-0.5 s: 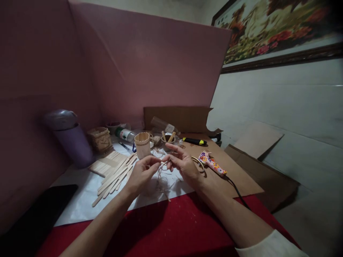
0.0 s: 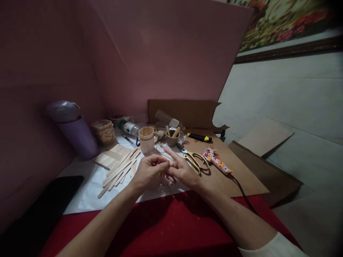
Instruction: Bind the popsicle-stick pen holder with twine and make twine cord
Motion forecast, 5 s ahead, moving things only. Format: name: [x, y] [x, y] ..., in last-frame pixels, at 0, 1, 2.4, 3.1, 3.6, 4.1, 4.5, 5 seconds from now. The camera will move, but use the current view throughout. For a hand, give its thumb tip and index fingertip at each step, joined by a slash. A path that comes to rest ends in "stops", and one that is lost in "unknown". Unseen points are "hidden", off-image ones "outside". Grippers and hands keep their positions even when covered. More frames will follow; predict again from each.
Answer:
jute twine strands: [169, 167] [171, 163] [173, 163] [172, 161] [169, 163] [169, 163] [171, 161] [168, 166]
left hand: [173, 162]/[169, 165] [171, 163]/[171, 167] [170, 170]/[172, 171] [169, 167]/[168, 168] [158, 153]/[162, 169] [151, 149]/[157, 161] [164, 158]/[163, 159] [166, 159]/[165, 165]
right hand: [164, 168]/[164, 147] [177, 147]/[173, 151] [181, 143]/[178, 146] [181, 144]/[177, 146] [178, 147]/[175, 151] [179, 146]/[176, 150] [180, 145]/[178, 148] [178, 149]/[175, 154]

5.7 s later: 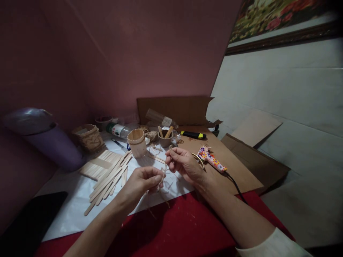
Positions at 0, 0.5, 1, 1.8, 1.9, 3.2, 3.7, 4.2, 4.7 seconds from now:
jute twine strands: [165, 171] [166, 172] [165, 173] [162, 174] [162, 174] [159, 176] [163, 172] stops
left hand: [165, 175]/[165, 178] [164, 180]/[166, 179] [166, 180]/[166, 179] [160, 166]/[154, 184] [162, 168]/[152, 180] [154, 167]/[147, 160] [163, 174]/[163, 177] [160, 175]/[161, 174] [159, 174]/[160, 178]

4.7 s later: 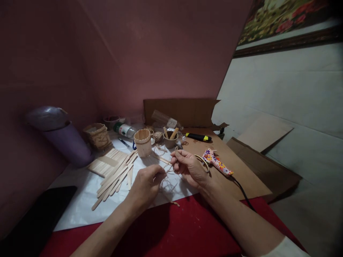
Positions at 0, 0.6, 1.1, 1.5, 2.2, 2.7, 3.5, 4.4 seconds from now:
jute twine strands: [168, 171] [168, 170] [169, 172] [169, 172] [164, 180] [173, 181] [173, 173] [169, 176]
left hand: [164, 174]/[165, 178] [164, 172]/[166, 174] [164, 175]/[168, 175] [168, 174]/[168, 177] [154, 156]/[161, 177] [148, 153]/[156, 169] [173, 179]/[171, 176] [172, 174]/[162, 176]
right hand: [176, 153]/[173, 155] [175, 153]/[172, 156] [174, 154]/[172, 157] [173, 155]/[170, 158] [170, 159]/[168, 164] [174, 156]/[171, 162] [174, 154]/[172, 158] [172, 158]/[169, 163]

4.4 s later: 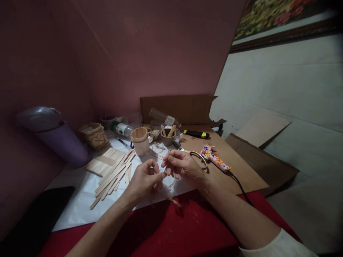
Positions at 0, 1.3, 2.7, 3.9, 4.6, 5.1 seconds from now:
jute twine strands: [166, 173] [169, 169] [159, 165] [169, 172] [166, 166] [166, 166]
left hand: [169, 172]/[159, 174] [165, 173]/[166, 164] [144, 151]/[156, 171] [166, 168]/[164, 174] [156, 161]/[160, 169] [152, 154]/[160, 166]

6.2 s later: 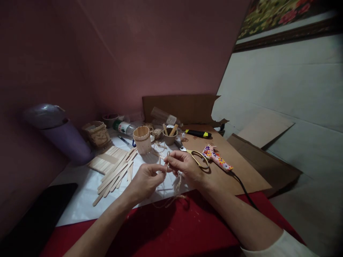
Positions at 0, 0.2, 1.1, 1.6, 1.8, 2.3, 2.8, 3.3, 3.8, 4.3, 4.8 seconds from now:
jute twine strands: [168, 170] [169, 170] [167, 164] [170, 164] [171, 165] [172, 167] [169, 167] [170, 165] [168, 164] [167, 166] [163, 160]
left hand: [169, 173]/[173, 174] [171, 171]/[170, 175] [153, 153]/[152, 164] [147, 155]/[141, 150] [143, 154]/[137, 144] [167, 170]/[168, 166] [163, 168]/[166, 171] [165, 170]/[169, 167] [165, 167]/[163, 175] [167, 173]/[169, 155] [140, 145]/[152, 155]
right hand: [168, 156]/[166, 162] [167, 157]/[166, 163] [170, 153]/[171, 158] [171, 153]/[171, 156] [171, 152]/[172, 156] [168, 153]/[169, 158] [165, 156]/[165, 160] [166, 156]/[167, 160] [168, 154]/[167, 158] [169, 154]/[168, 159] [170, 154]/[170, 160]

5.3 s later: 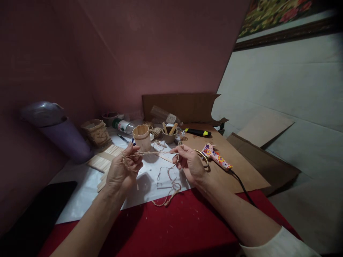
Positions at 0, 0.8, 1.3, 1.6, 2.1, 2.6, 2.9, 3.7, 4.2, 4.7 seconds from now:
jute twine strands: [162, 153] [173, 156] [170, 162] [171, 165] [170, 165] [169, 169] [168, 169] [168, 165] [166, 165] [166, 165]
left hand: [132, 144]/[138, 149] [113, 147]/[126, 145] [152, 153]/[150, 149] [168, 165]/[166, 165] [170, 172]/[165, 165] [130, 143]/[145, 148] [140, 147]/[140, 144] [167, 172]/[172, 164] [166, 165]/[164, 168] [159, 157]/[156, 156]
right hand: [176, 147]/[175, 152] [188, 142]/[187, 145] [177, 145]/[177, 149] [174, 148]/[172, 153] [172, 149]/[171, 154] [171, 150]/[172, 156] [170, 151]/[170, 157] [167, 153]/[167, 160] stops

